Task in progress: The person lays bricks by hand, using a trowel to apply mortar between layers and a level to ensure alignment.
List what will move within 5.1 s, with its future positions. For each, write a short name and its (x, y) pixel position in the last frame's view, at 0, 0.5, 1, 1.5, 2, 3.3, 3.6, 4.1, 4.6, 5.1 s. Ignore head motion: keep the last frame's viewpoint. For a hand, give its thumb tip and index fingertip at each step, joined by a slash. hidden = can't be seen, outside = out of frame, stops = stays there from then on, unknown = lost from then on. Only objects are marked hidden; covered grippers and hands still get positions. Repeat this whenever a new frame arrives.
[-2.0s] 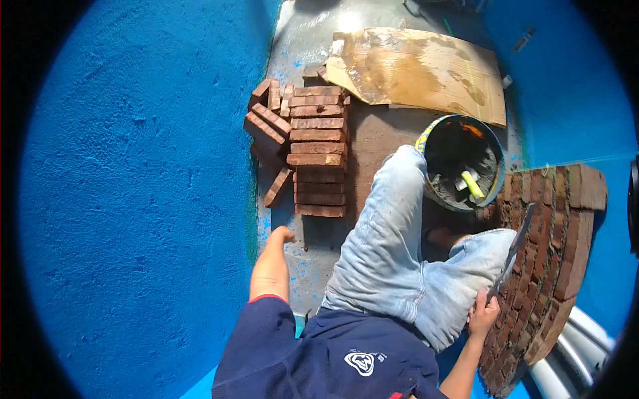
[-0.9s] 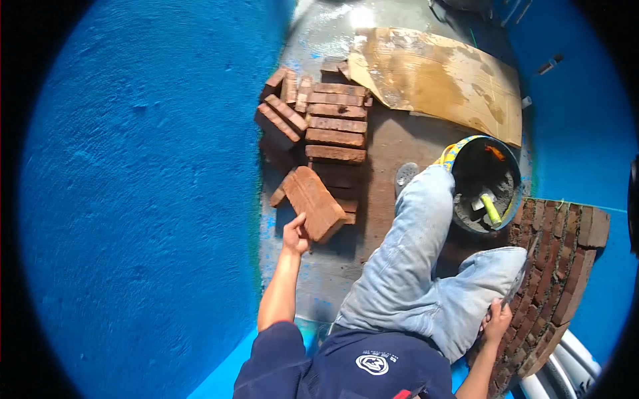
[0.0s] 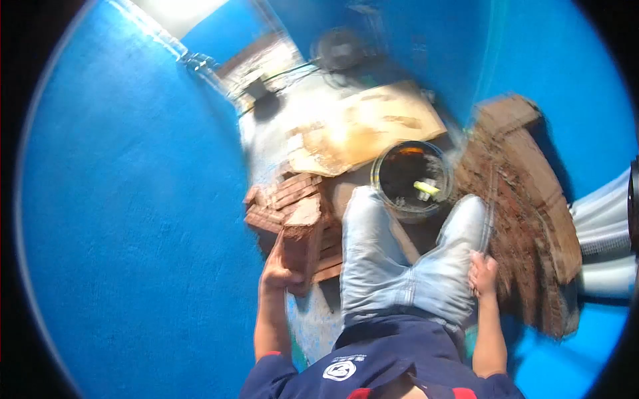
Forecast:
whole red brick: (303, 237) (569, 283) (579, 305) (571, 310) (574, 307) (575, 299) (574, 306) stops
steel brick trowel: (488, 234) (494, 305) (499, 314) (490, 323) (534, 353) (580, 322) (582, 323) (489, 244) (386, 241) (436, 218)
left hand: (296, 279)/(299, 229) (537, 294)/(582, 268) (566, 302)/(589, 302) (557, 306)/(581, 308) (560, 309)/(584, 304) (570, 276)/(581, 261) (552, 235)/(555, 228) (466, 288)/(477, 268) (397, 240)/(412, 239) (404, 267)/(409, 253)
right hand: (473, 253)/(473, 266) (477, 334)/(471, 341) (468, 344)/(459, 354) (464, 350)/(451, 358) (495, 385)/(491, 386) (551, 356)/(559, 348) (547, 363)/(556, 356) (470, 311)/(484, 290) (409, 297)/(412, 276) (453, 275)/(454, 268)

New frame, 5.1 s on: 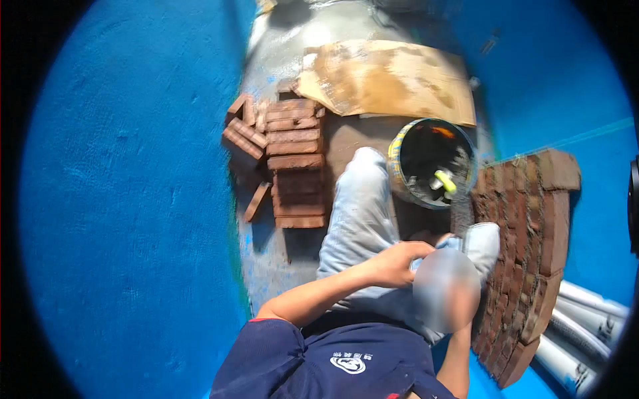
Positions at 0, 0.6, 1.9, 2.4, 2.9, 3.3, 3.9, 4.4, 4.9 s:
broken brick piece: (288, 88) (288, 88) (284, 88) (279, 84) (271, 78) (281, 99) (422, 138) (571, 200) (572, 209)
steel brick trowel: (460, 219) (491, 238) (496, 186) (500, 208) (491, 210) (487, 230) (493, 253) (582, 311) (591, 259)
left hand: (424, 269)/(433, 254) (325, 237)/(315, 229) (277, 97)/(275, 86) (279, 93)/(279, 83) (269, 95)/(259, 84) (257, 115)/(293, 104) (378, 137)/(407, 132) (568, 182)/(573, 189) (576, 192)/(575, 202)
right hand: (451, 285)/(454, 278) (481, 263)/(479, 275) (482, 228)/(487, 231) (493, 248)/(496, 257) (483, 233)/(490, 241) (478, 270)/(481, 279) (463, 294)/(460, 303) (544, 337)/(539, 329) (566, 301)/(556, 311)

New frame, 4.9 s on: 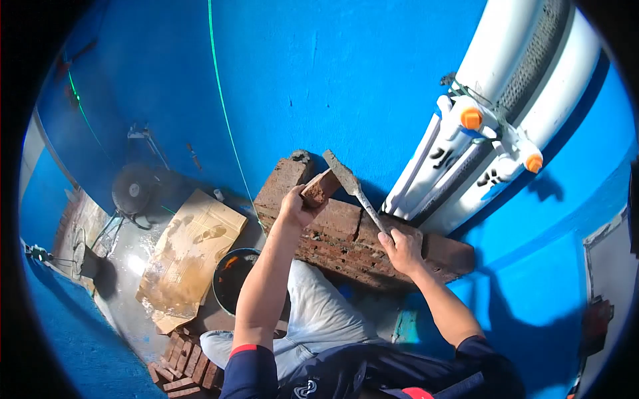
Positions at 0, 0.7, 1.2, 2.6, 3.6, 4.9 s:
broken brick piece: (321, 188) (329, 184) (319, 182) (333, 206) (300, 165) (298, 153)
steel brick trowel: (356, 192) (382, 164) (385, 177) (364, 162) (351, 233) (321, 155)
left hand: (302, 185)/(313, 184) (307, 180)/(318, 179) (304, 169)/(316, 168) (344, 223)/(316, 203) (300, 156)/(291, 159) (325, 177)/(306, 159)
right hand: (380, 234)/(392, 240) (400, 215)/(410, 225) (395, 228)/(402, 236) (338, 226)/(351, 222) (350, 290)/(359, 280) (345, 179)/(347, 170)

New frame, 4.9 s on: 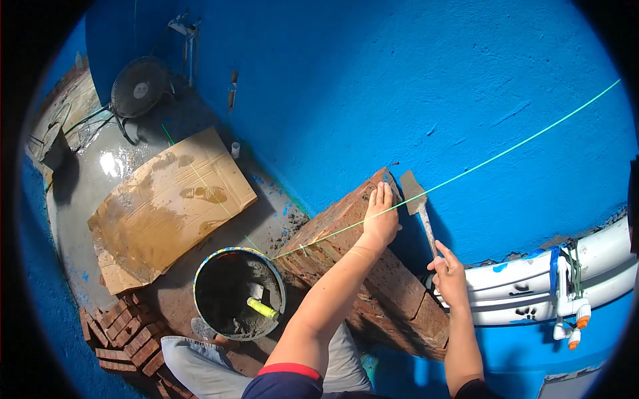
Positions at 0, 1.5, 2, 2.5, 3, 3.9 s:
steel brick trowel: (421, 209) (417, 202) (387, 258) hidden hidden hidden
left hand: (399, 225)/(391, 193) (393, 221)/(391, 193) (309, 361)/(306, 346) (207, 374)/(178, 367) (225, 391)/(203, 381) unknown
right hand: (437, 258)/(437, 244) (442, 248)/(437, 236) (415, 293)/(418, 283) (319, 363)/(317, 353) (314, 379)/(312, 372) (92, 139)/(97, 171)

